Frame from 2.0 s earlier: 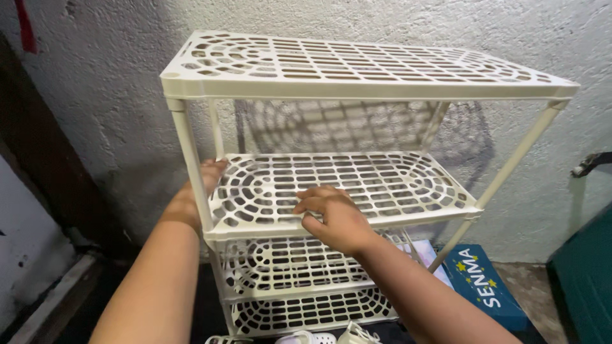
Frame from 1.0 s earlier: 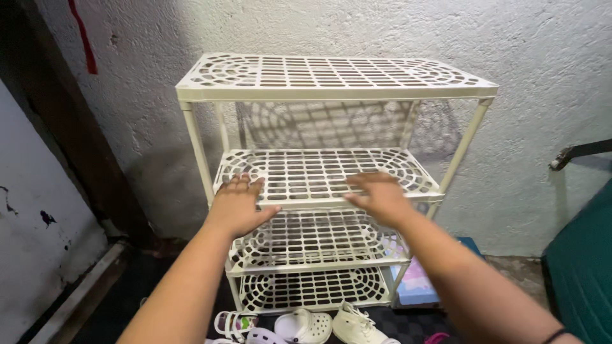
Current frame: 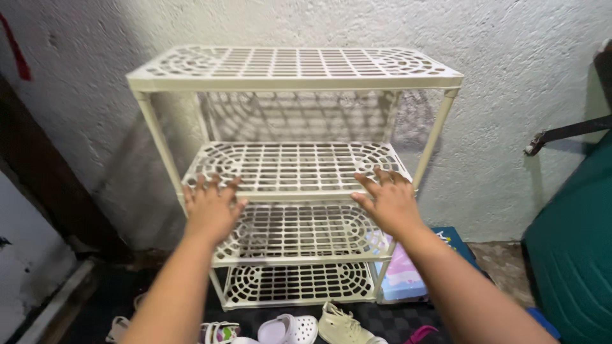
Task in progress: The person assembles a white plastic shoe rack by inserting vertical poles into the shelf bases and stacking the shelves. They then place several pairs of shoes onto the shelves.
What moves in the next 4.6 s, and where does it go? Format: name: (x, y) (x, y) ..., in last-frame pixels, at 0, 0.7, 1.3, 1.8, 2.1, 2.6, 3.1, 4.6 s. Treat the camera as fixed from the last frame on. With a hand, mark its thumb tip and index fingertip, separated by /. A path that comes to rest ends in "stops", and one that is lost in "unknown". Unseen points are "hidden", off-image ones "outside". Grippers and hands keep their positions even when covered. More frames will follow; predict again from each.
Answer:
left hand: (246, 200)/(238, 176) (218, 185)/(219, 159) (204, 111)/(206, 70) (205, 114)/(206, 72) (206, 122)/(206, 75) (209, 71)/(201, 69) (244, 188)/(227, 161) (249, 252)/(240, 243)
right hand: (353, 197)/(356, 175) (394, 179)/(393, 153) (405, 91)/(415, 62) (393, 67)/(403, 74) (387, 65)/(398, 70) (402, 68)/(402, 77) (356, 171)/(361, 143) (339, 228)/(353, 203)

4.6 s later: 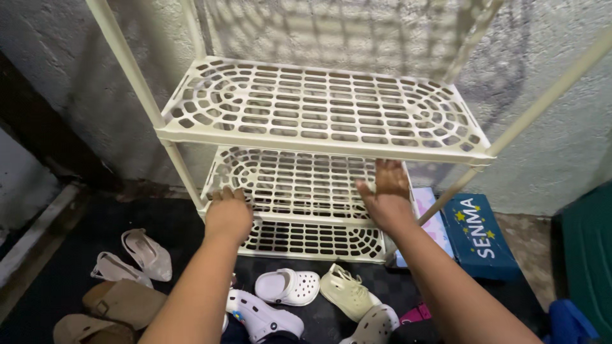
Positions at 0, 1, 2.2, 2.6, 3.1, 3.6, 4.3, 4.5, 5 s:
pink and light blue shoe box: (428, 225) (428, 225) (428, 225) (436, 228) (446, 227) (434, 227) (456, 228) (486, 225) (492, 217)
left hand: (247, 206)/(236, 193) (249, 207)/(244, 188) (368, 236)/(370, 208) (358, 235)/(360, 226) (359, 233)/(362, 225) (359, 228)/(363, 223) stops
right hand: (360, 188)/(381, 159) (366, 236)/(373, 204) (438, 253)/(435, 256) (418, 250)/(422, 256) (420, 245)/(433, 254) (413, 246)/(429, 250) (448, 245)/(444, 246) (490, 242)/(482, 242) (501, 247)/(498, 250)

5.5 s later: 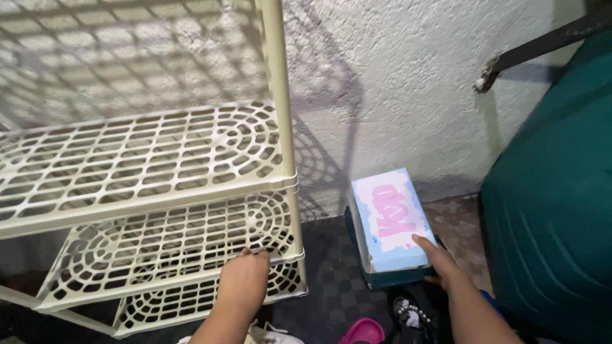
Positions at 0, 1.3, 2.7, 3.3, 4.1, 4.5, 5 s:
pink and light blue shoe box: (392, 218) (354, 236) (353, 236) (353, 236) (353, 236) (354, 240) (355, 244)
multicolored strap sandals: hidden (352, 237) (355, 232) (355, 231) (394, 215) (455, 282) (455, 282)
right hand: (414, 238)/(414, 245) (333, 265)/(328, 245) (356, 250)/(355, 249) (358, 255)/(360, 240) (406, 227)/(416, 227) (349, 276)/(356, 230) (400, 239)/(429, 221)

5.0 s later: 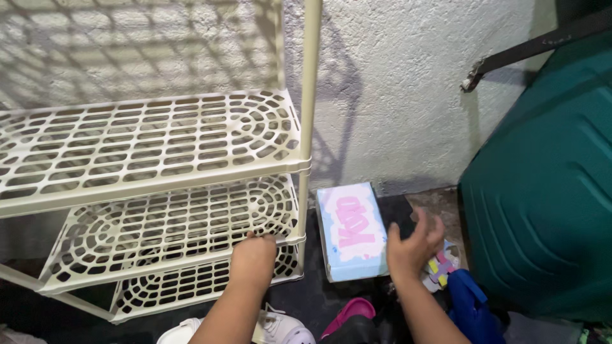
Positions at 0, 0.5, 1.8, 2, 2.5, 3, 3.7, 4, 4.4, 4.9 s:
pink and light blue shoe box: (352, 230) (352, 219) (353, 222) (348, 222) (340, 228) (336, 225) (333, 246) stops
left hand: (262, 250)/(264, 248) (262, 253)/(263, 250) (264, 254)/(265, 251) (264, 254)/(265, 251) (266, 256)/(266, 249) (263, 260)/(267, 249) (183, 291)/(189, 275) (115, 308)/(118, 292) outside/(37, 337) outside
right hand: (394, 226)/(421, 208) (380, 237)/(392, 232) (366, 241)/(367, 243) (357, 230)/(367, 226) (352, 233)/(351, 222) (349, 227)/(371, 206) (269, 255)/(264, 263) (230, 273)/(227, 257) (201, 281)/(200, 264) (237, 266)/(236, 256)

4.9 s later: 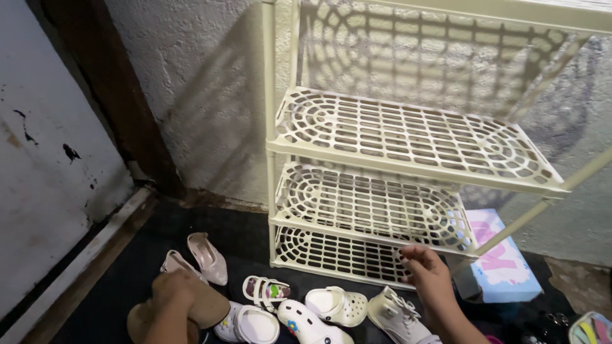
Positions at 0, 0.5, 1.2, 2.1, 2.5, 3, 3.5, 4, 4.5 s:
tan suede clog: (199, 301) (298, 252) outside outside (343, 184) (367, 239) (400, 225) (410, 223) (415, 217)
left hand: (195, 292)/(187, 276) (294, 255)/(295, 224) outside outside/(596, 297) (348, 234)/(299, 195) (357, 267)/(332, 232) (417, 247)/(376, 229) (427, 252)/(385, 222) (314, 244)/(292, 224)
right hand: (406, 262)/(405, 253) (481, 261)/(474, 246) outside outside (507, 235)/(500, 204) (485, 245)/(497, 184) (497, 242)/(499, 184) (504, 239)/(500, 188) (486, 232)/(501, 183)

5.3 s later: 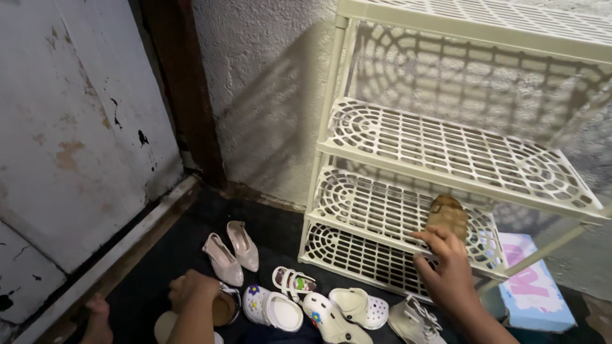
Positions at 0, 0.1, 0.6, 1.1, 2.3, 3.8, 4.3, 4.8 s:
tan suede clog: (447, 222) (447, 222) (447, 222) (447, 222) (436, 231) (438, 230) (422, 224) (408, 225)
tan suede clog: (212, 304) (205, 301) (258, 244) hidden (516, 243) (501, 243) (501, 240) (492, 239)
left hand: (210, 285)/(196, 281) (212, 289)/(200, 282) (254, 221)/(267, 213) (495, 243)/(573, 242) (438, 256)/(424, 237) (447, 263)/(427, 221) (438, 261)/(414, 217) (421, 244)/(385, 213)
right hand: (418, 257)/(415, 235) (416, 256)/(413, 235) (411, 248)/(404, 224) outside (475, 274)/(492, 251) (465, 267)/(493, 245) (462, 272)/(493, 241) (452, 275)/(477, 251)

